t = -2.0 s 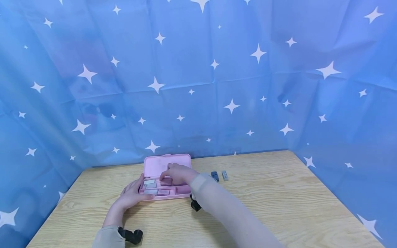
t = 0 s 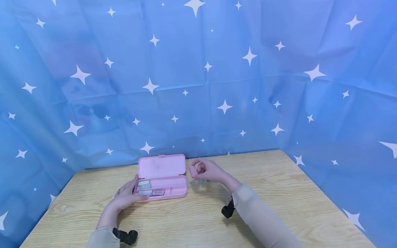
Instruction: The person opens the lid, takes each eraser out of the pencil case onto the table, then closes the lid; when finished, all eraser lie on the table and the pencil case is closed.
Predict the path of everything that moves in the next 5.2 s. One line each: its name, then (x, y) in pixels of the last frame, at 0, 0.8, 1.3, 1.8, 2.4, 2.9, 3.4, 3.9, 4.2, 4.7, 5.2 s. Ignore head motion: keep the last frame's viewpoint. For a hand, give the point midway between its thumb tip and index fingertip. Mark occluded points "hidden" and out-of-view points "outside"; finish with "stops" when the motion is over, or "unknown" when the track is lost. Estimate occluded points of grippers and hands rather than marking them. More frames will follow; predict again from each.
pink eraser: (194, 171) (213, 168) (222, 168) (227, 169) (228, 172) stops
right hand: (197, 172) (217, 169) (227, 169) (232, 171) (233, 174) (232, 174) (231, 174) (231, 174) (231, 173) (216, 166) (186, 177)

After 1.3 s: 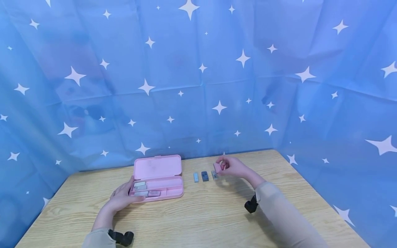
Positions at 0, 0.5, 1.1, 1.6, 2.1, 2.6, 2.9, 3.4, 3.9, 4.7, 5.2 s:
right hand: (222, 169) (228, 171) (228, 173) (227, 174) (226, 174) (226, 174) (226, 173) (212, 166) (182, 177) (161, 193) (161, 194)

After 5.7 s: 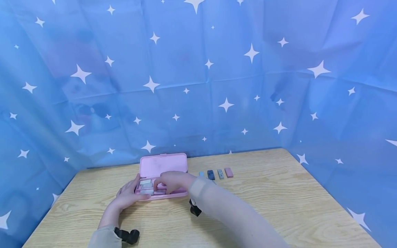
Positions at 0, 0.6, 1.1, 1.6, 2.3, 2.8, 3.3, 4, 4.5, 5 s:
purple eraser: (159, 192) (159, 192) (160, 192) (161, 190) (167, 179) (176, 178) (185, 177) (201, 181) (204, 185) (204, 188)
right hand: (166, 193) (166, 193) (166, 194) (166, 192) (171, 181) (179, 179) (188, 178) (205, 182) (208, 187) (208, 190)

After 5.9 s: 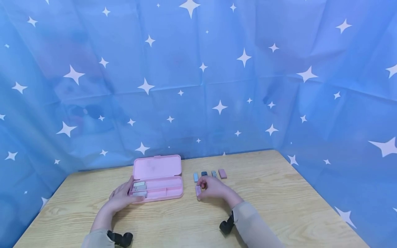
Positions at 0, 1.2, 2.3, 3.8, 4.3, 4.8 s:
right hand: (202, 194) (200, 183) (158, 183) (144, 195) (146, 195) (152, 192)

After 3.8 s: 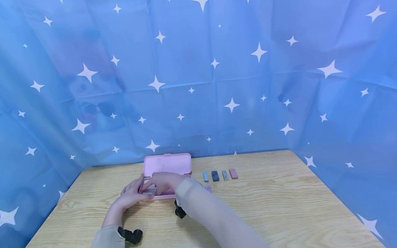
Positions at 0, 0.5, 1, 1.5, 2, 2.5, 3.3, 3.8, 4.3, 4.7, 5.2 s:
pale lavender-white eraser: (150, 192) (150, 191) (156, 190) (165, 179) (172, 176) (178, 174) (200, 179) (212, 179) (216, 180) (218, 184) (218, 188)
right hand: (154, 193) (156, 193) (162, 191) (171, 181) (177, 178) (182, 176) (203, 181) (216, 180) (220, 182) (222, 187) (223, 190)

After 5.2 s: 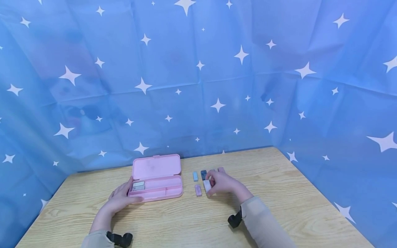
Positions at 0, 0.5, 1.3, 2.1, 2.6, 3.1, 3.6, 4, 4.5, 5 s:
right hand: (212, 188) (211, 189) (211, 189) (198, 177) (169, 175) (152, 180) (146, 186) stops

